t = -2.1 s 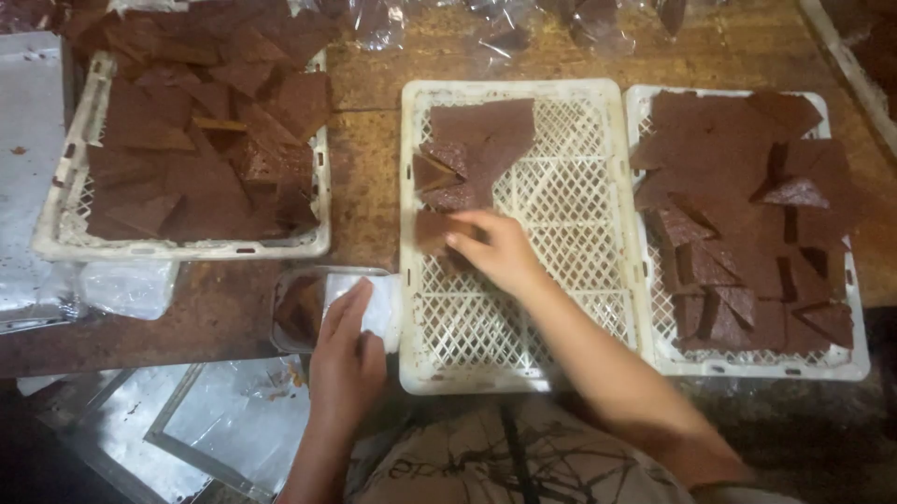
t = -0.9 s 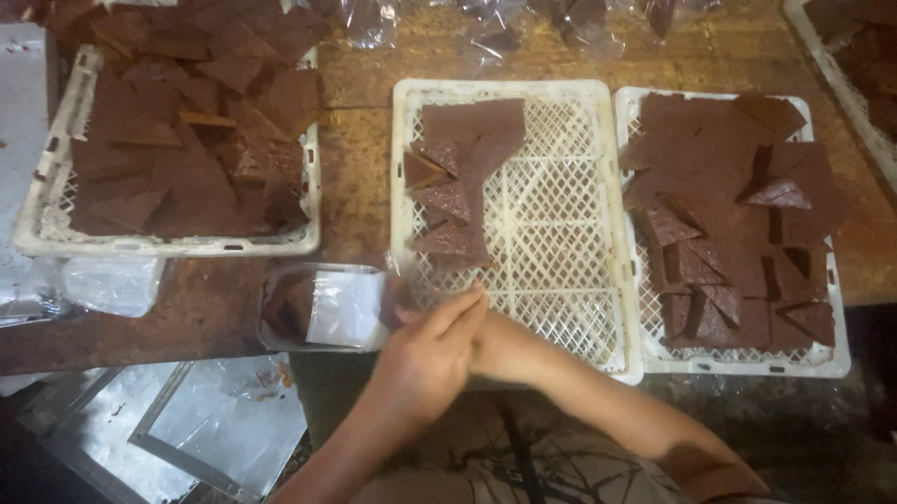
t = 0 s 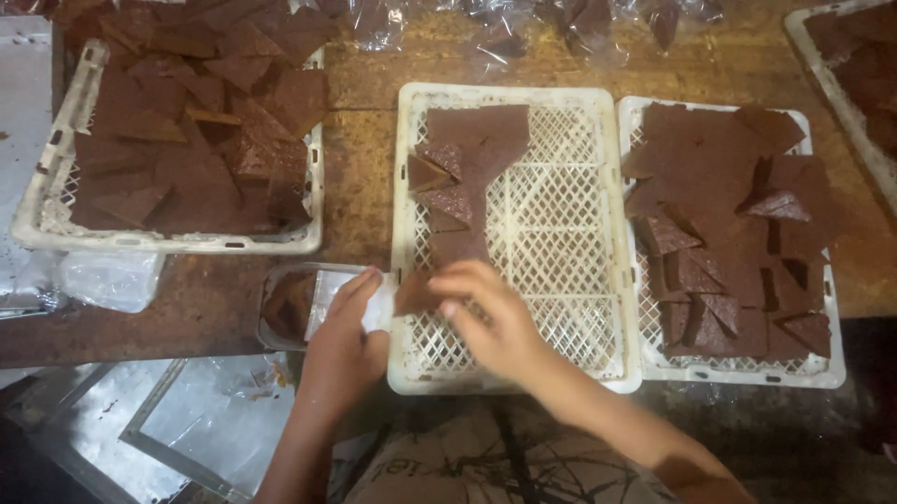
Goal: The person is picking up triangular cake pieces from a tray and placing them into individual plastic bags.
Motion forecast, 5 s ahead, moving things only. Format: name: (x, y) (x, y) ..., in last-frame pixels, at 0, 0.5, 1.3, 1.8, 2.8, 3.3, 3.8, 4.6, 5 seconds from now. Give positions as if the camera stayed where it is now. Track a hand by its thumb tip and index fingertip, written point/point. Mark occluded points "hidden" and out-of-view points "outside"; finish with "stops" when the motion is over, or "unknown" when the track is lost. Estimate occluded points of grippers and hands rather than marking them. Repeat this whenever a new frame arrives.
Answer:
triangular brown cake piece: (418, 293) (494, 170) hidden hidden hidden hidden hidden hidden hidden
triangular brown cake piece: (428, 172) (428, 172) (449, 196) (561, 214) (459, 285) hidden hidden hidden hidden
triangular brown cake piece: hidden hidden hidden (543, 248) (543, 248) (532, 248) (437, 294) hidden hidden
triangular brown cake piece: hidden hidden hidden (559, 278) (559, 278) (559, 278) (559, 278) (539, 298) (423, 306)
small clear plastic bag: (353, 298) (499, 184) hidden hidden hidden hidden hidden hidden hidden
small clear plastic bag: hidden hidden hidden (353, 294) (450, 276) hidden hidden hidden hidden
small clear plastic bag: hidden hidden hidden hidden hidden (350, 298) (413, 279) hidden hidden
small clear plastic bag: hidden hidden hidden hidden hidden hidden hidden (351, 291) (382, 277)
left hand: (374, 334)/(379, 280) (401, 317)/(400, 300) (387, 341)/(385, 339) (387, 324)/(394, 317) (462, 334)/(494, 298) (363, 339)/(368, 329) (430, 302)/(434, 254) (375, 324)/(379, 312) (401, 329)/(412, 263)
right hand: (440, 301)/(425, 283) (532, 227)/(529, 171) (459, 217)/(437, 181) (562, 232)/(581, 187) (475, 318)/(469, 335) (517, 254)/(519, 241) (449, 335)/(425, 311) (528, 296)/(523, 288) (471, 333)/(421, 302)

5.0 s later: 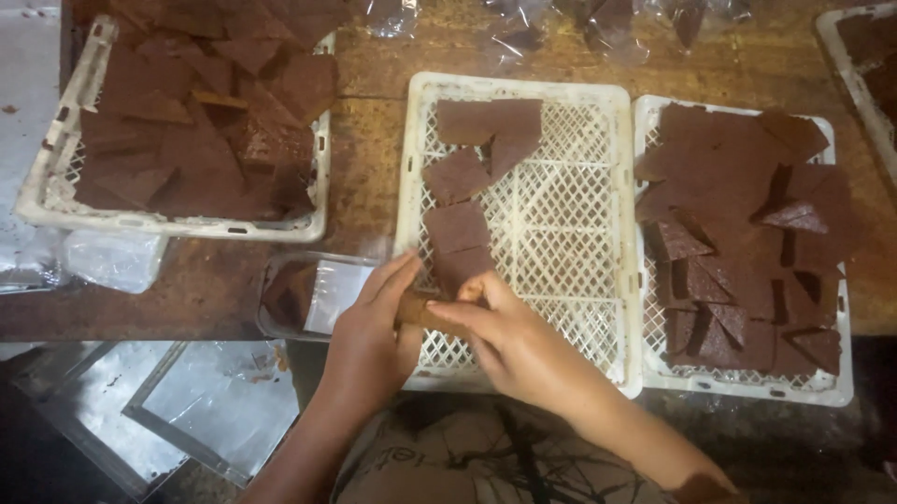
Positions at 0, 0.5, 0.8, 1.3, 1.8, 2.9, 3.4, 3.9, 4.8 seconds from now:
triangular brown cake piece: (425, 311) (544, 133) hidden hidden hidden hidden hidden hidden hidden
triangular brown cake piece: (454, 224) (454, 224) (455, 225) (483, 252) (446, 300) hidden hidden hidden hidden
triangular brown cake piece: hidden hidden hidden (495, 295) (495, 295) (497, 294) (482, 276) (456, 293) (485, 317)
small clear plastic bag: (385, 273) (557, 152) hidden hidden hidden hidden hidden hidden hidden
small clear plastic bag: hidden hidden hidden (351, 294) (425, 275) hidden hidden hidden hidden
small clear plastic bag: hidden hidden hidden hidden hidden (351, 291) (353, 285) (355, 286) (481, 319)
left hand: (401, 327)/(417, 261) (409, 313)/(426, 287) (380, 335)/(369, 335) (373, 351)/(412, 315) (430, 313)/(448, 271) (371, 333)/(377, 319) (403, 307)/(407, 289) (372, 311)/(388, 276) (442, 344)/(478, 318)
right hand: (472, 337)/(423, 303) (599, 201)/(593, 167) (486, 209)/(460, 204) (491, 267)/(491, 260) (468, 336)/(450, 275) (507, 323)/(509, 232) (509, 304)/(497, 263) (481, 322)/(473, 284) (500, 305)/(462, 294)

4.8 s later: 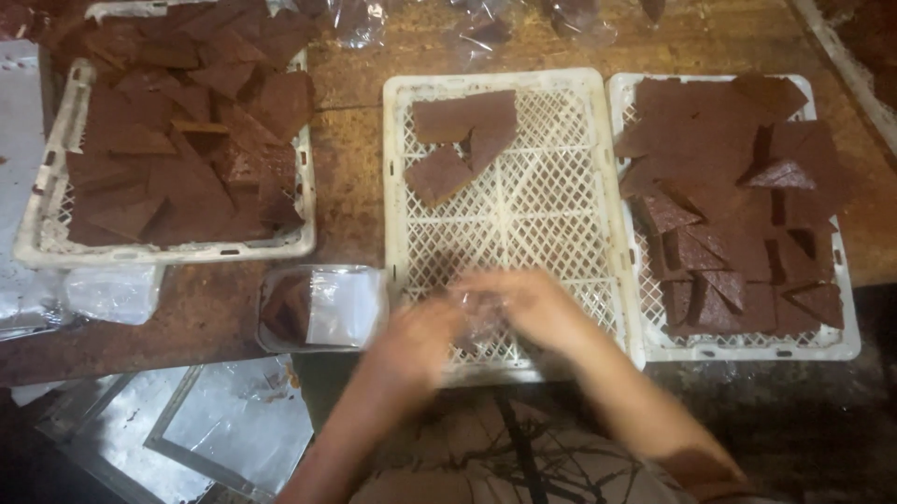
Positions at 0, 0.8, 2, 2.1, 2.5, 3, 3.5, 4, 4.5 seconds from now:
triangular brown cake piece: hidden (440, 300) (453, 275) (475, 298) (674, 186) hidden hidden hidden hidden
triangular brown cake piece: (463, 332) (463, 332) (463, 332) (463, 332) (463, 332) (482, 331) (402, 318) (629, 130) hidden
small clear plastic bag: hidden (349, 298) (434, 263) (472, 289) (674, 190) hidden hidden hidden hidden
small clear plastic bag: hidden hidden hidden hidden hidden (347, 299) (353, 289) (635, 108) hidden
left hand: (438, 340)/(471, 311) (362, 337)/(373, 297) (461, 340)/(488, 337) (504, 368)/(529, 350) (346, 341)/(361, 314) (352, 326)/(352, 328) (385, 336)/(403, 281) (367, 328)/(383, 293) (348, 311)/(352, 296)
right hand: (490, 295)/(452, 289) (465, 317)/(446, 297) (477, 292)/(483, 252) (477, 283)/(476, 232) (676, 183)/(684, 181) (482, 341)/(462, 316) (444, 340)/(405, 324) (632, 176)/(684, 125) (416, 155)/(421, 124)

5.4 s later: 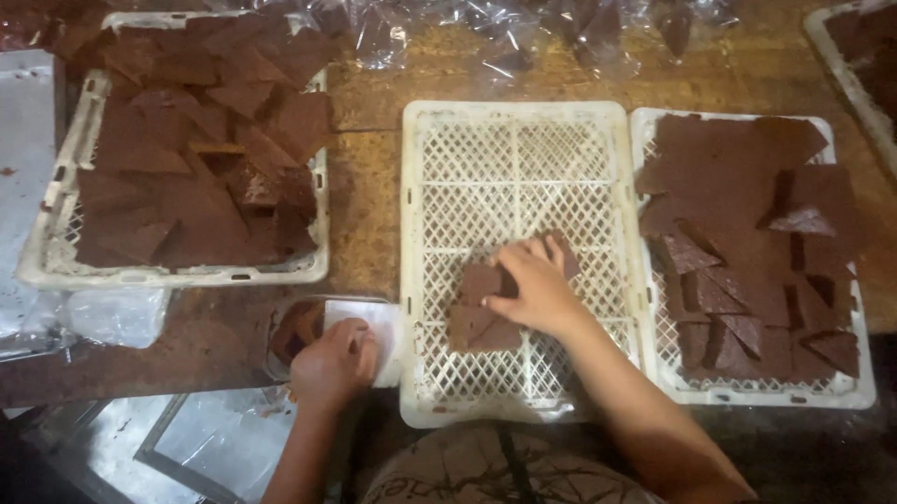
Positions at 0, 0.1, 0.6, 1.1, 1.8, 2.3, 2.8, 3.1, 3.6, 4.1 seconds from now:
triangular brown cake piece: (484, 281) (490, 289) (527, 297) (431, 373) (448, 343) hidden hidden hidden hidden hidden
triangular brown cake piece: (559, 252) (566, 262) (571, 273) (571, 273) (571, 273) (571, 273) (582, 253) (441, 357) (643, 140) hidden
small clear plastic bag: hidden hidden (367, 328) (397, 321) (441, 337) hidden hidden hidden hidden hidden
small clear plastic bag: hidden hidden hidden hidden hidden hidden (362, 332) (407, 320) (624, 114) hidden
left hand: (366, 339)/(364, 331) (357, 334)/(359, 329) (384, 351)/(373, 358) (411, 391)/(436, 328) (465, 396)/(481, 345) (382, 368)/(390, 358) (372, 368)/(383, 338) (430, 367)/(428, 314) (396, 358)/(392, 327) (369, 366)/(379, 348)
right hand: (484, 304)/(486, 274) (492, 313)/(499, 286) (545, 322)/(534, 293) (503, 401)/(459, 382) (504, 381)/(507, 381) (655, 261)/(669, 239) (581, 273)/(604, 227) (487, 387)/(437, 360) (602, 285)/(684, 243) (546, 349)/(548, 327)

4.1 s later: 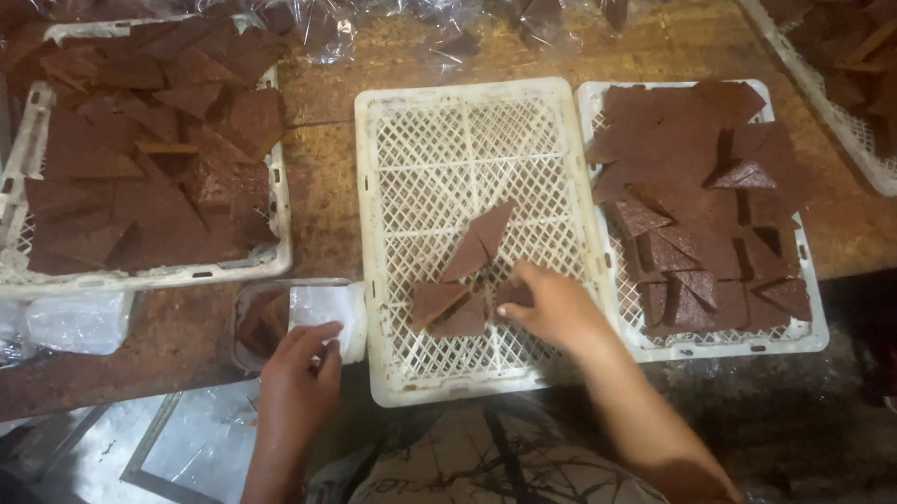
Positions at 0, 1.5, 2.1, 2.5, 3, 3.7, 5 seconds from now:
triangular brown cake piece: (467, 256) (486, 229) (456, 281) hidden hidden hidden hidden
triangular brown cake piece: (436, 301) (436, 301) (436, 301) (435, 305) (406, 315) hidden hidden
small clear plastic bag: hidden (322, 318) (451, 274) hidden hidden hidden hidden
left hand: (331, 348)/(340, 329) (332, 360)/(343, 326) (398, 350)/(414, 324) (332, 346)/(338, 340) (368, 356)/(373, 295) (344, 342)/(340, 358) (336, 370)/(337, 367)
right hand: (503, 314)/(505, 294) (487, 252)/(487, 206) (475, 295)/(454, 269) (425, 308)/(438, 281) (460, 323)/(413, 309) (554, 226)/(550, 191) (597, 203)/(630, 153)

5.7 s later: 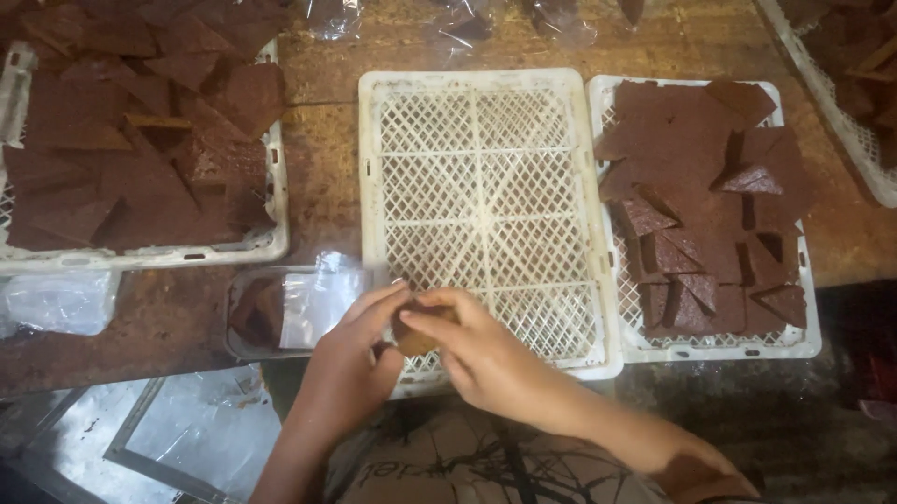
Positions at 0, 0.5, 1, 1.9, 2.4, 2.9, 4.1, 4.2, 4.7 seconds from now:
white tray full of cake pieces: (135, 130) (135, 130) (135, 130) (133, 138) (228, 252) (328, 239) (476, 194) (524, 195) (580, 222)
white plastic mesh tray: (482, 224) (482, 224) (482, 224) (482, 224) (482, 224) (505, 221) (620, 215) (632, 221) (506, 240)
small clear plastic bag: (336, 283) (388, 266) hidden hidden hidden hidden hidden hidden hidden
left hand: (381, 352)/(410, 290) (408, 339)/(425, 286) (210, 306)/(190, 247) (162, 245)/(178, 246) (241, 384)/(258, 382) (235, 408)/(244, 345) (312, 379)/(296, 301) (350, 350)/(348, 268) (423, 285)/(436, 236)
right hand: (450, 358)/(398, 312) (435, 354)/(406, 304) (680, 192)/(778, 149) (433, 286)/(404, 274) (379, 292)/(375, 268) (502, 286)/(497, 279) (643, 332)/(632, 278) (680, 352)/(677, 280) (646, 367)/(662, 337)

